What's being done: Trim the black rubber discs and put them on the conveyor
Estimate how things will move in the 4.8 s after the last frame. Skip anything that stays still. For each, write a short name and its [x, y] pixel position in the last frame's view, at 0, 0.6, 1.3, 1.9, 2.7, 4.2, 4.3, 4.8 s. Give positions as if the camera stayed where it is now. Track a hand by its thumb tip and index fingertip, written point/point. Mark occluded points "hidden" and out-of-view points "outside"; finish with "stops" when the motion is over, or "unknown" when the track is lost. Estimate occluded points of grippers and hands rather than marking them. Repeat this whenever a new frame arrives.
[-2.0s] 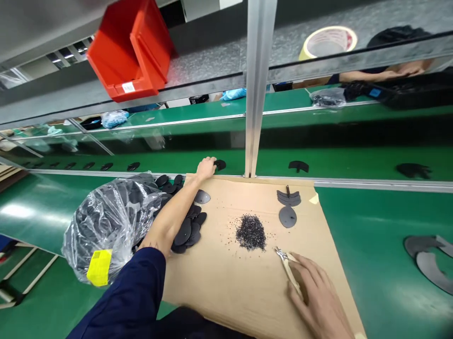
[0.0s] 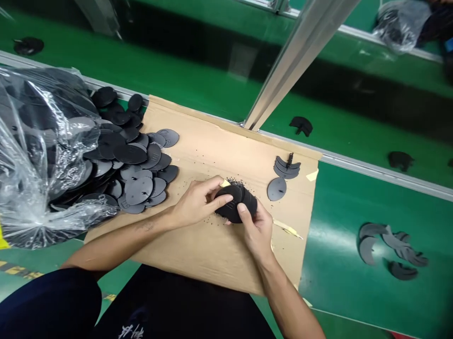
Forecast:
curved black rubber piece with stem: [245, 205] [245, 208] [239, 208] [234, 217] [233, 221] [231, 224] stops
black rubber disc: [231, 201] [232, 203] [232, 206] [230, 215] [230, 219] [232, 223] stops
left hand: [233, 195]/[226, 194] [232, 196]/[231, 189] [235, 200]/[236, 186] [240, 221]/[240, 210] [239, 224]/[245, 214] [241, 234]/[249, 219] [240, 233]/[249, 218] [240, 232]/[245, 221]
right hand: [239, 202]/[233, 200] [235, 204]/[236, 204] [236, 204]/[240, 211] [229, 216]/[230, 212] [231, 216]/[229, 218] [234, 218]/[231, 223] [233, 219]/[232, 223] [229, 225]/[230, 220]

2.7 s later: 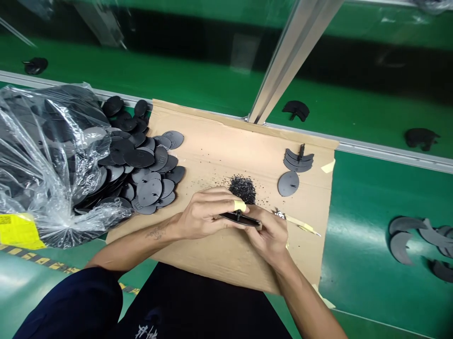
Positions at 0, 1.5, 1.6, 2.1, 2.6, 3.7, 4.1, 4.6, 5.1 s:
yellow-handled cutters: [293, 222] [293, 222] [293, 222] [293, 222] [293, 222] [293, 222] [287, 230] [289, 238] [262, 223]
curved black rubber piece with stem: [242, 220] [243, 226] [244, 226] [246, 227] [243, 234] [243, 217] [226, 226] [228, 225] [229, 208]
black rubber disc: [238, 218] [241, 223] [241, 224] [243, 225] [240, 234] [240, 216] [223, 226] [225, 223] [227, 206]
left hand: [247, 223]/[253, 212] [249, 233]/[256, 218] [248, 232]/[256, 217] [248, 232]/[253, 220] [225, 233]/[255, 228] [239, 219]/[256, 214] [238, 231]/[246, 209] [240, 233]/[242, 213] [237, 220]/[240, 205]
right hand: [239, 215]/[237, 217] [242, 217]/[239, 222] [242, 217]/[240, 222] [237, 224]/[238, 219] [239, 229]/[238, 226] [251, 215]/[253, 216] [283, 240]/[305, 219] [287, 237]/[281, 229] [253, 226]/[253, 204]

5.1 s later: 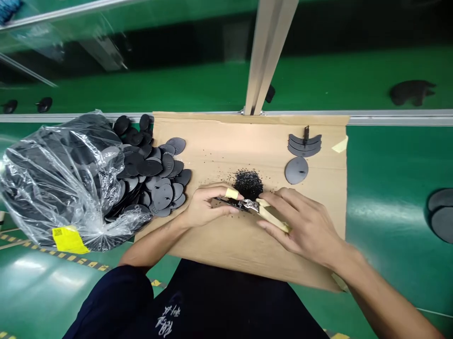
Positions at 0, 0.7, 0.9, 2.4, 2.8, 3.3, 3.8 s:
yellow-handled cutters: [268, 214] [273, 213] [285, 212] [275, 230] [303, 222] [299, 221] [296, 215]
curved black rubber piece with stem: [232, 202] [245, 207] [243, 209] [250, 242] [227, 228] [166, 88] [149, 96]
black rubber disc: [229, 202] [243, 207] [240, 209] [247, 242] [225, 228] [166, 88] [149, 96]
curved black rubber piece with stem: [270, 93] [270, 93] [270, 93] [270, 93] [270, 93] [270, 93] [224, 80]
left hand: [242, 213]/[244, 199] [238, 203]/[246, 200] [240, 209]/[241, 200] [242, 228]/[252, 220] [228, 212]/[230, 207] [180, 96]/[176, 87] [222, 79]/[224, 83]
right hand: [260, 218]/[258, 197] [269, 212]/[270, 197] [269, 214]/[269, 195] [283, 219]/[265, 210] [289, 219]/[280, 204] [291, 220]/[293, 198] [292, 218]/[296, 195]

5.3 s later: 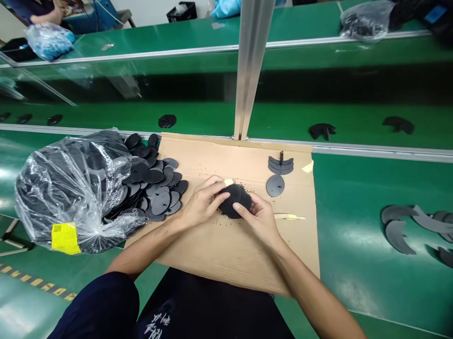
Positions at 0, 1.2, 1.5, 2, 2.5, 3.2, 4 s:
yellow-handled cutters: [286, 217] [286, 217] [286, 217] [286, 217] [270, 225] [246, 221] [251, 220]
curved black rubber piece with stem: [240, 202] [234, 215] [233, 215] [230, 206] [220, 207] [222, 211] [230, 214]
black rubber disc: [231, 201] [232, 214] [230, 214] [228, 206] [219, 207] [221, 211] [229, 214]
left hand: [228, 192]/[237, 181] [236, 215]/[243, 205] [236, 215]/[244, 202] [232, 206]/[233, 202] [229, 206]/[228, 201] [229, 218]/[231, 208] [231, 217]/[234, 210]
right hand: [234, 203]/[234, 199] [237, 213]/[230, 211] [235, 213]/[229, 213] [235, 217]/[229, 205] [269, 229]/[267, 211] [241, 225]/[240, 208] [247, 220]/[248, 209]

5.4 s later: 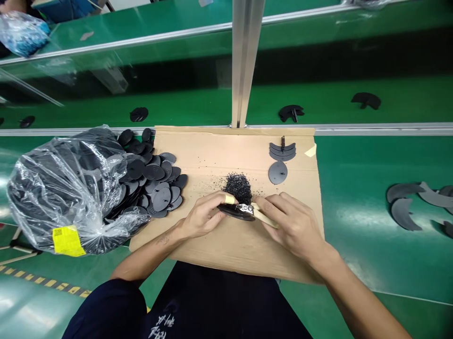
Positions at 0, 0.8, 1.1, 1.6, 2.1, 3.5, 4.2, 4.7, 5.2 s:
yellow-handled cutters: [260, 214] [284, 213] [286, 215] [286, 207] stops
curved black rubber piece with stem: [236, 212] [175, 92] [177, 104] [155, 111] stops
black rubber disc: [234, 212] [175, 92] [177, 104] [155, 111] stops
curved black rubber piece with stem: [291, 113] [291, 113] [291, 113] [291, 113] hidden [225, 195] [233, 204] [237, 202] [233, 201]
black rubber disc: hidden hidden hidden hidden hidden hidden [217, 189] [234, 197] [232, 200]
left hand: [228, 207]/[238, 204] [174, 111]/[184, 104] [172, 112]/[179, 105] [167, 113]/[169, 108] [143, 162]/[150, 158] [207, 197]/[213, 184] [210, 190]/[218, 184] [231, 194]/[242, 180] [230, 196]/[242, 182]
right hand: [261, 208]/[252, 201] [275, 213]/[275, 195] [275, 217]/[279, 197] [299, 146]/[291, 146] unknown

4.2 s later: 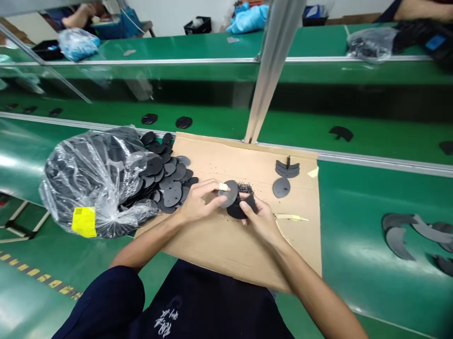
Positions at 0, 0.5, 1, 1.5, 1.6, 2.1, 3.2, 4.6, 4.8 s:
yellow-handled cutters: [287, 218] [287, 218] [287, 218] [287, 218] [287, 218] [287, 218] [287, 218] [259, 212] [260, 211]
curved black rubber piece with stem: [243, 206] [247, 205] [243, 205] [242, 201] [241, 202] [241, 204] [241, 205] [236, 200] [236, 200]
black rubber disc: [228, 193] [241, 203] [239, 206] [239, 205] [239, 207] [239, 210] [238, 211] [232, 206] [232, 206]
left hand: [223, 193]/[229, 189] [238, 200]/[250, 189] [238, 202]/[250, 191] [242, 209]/[247, 196] [243, 213]/[248, 199] [243, 212]/[248, 202] [246, 214]/[247, 208] [242, 210]/[243, 201] [242, 211]/[243, 202]
right hand: [239, 201]/[235, 195] [237, 204]/[237, 207] [240, 201]/[237, 210] [244, 207]/[240, 200] [245, 208]/[240, 203] [242, 211]/[238, 208] [242, 211]/[239, 203] [253, 218]/[251, 199] [255, 218]/[249, 202]

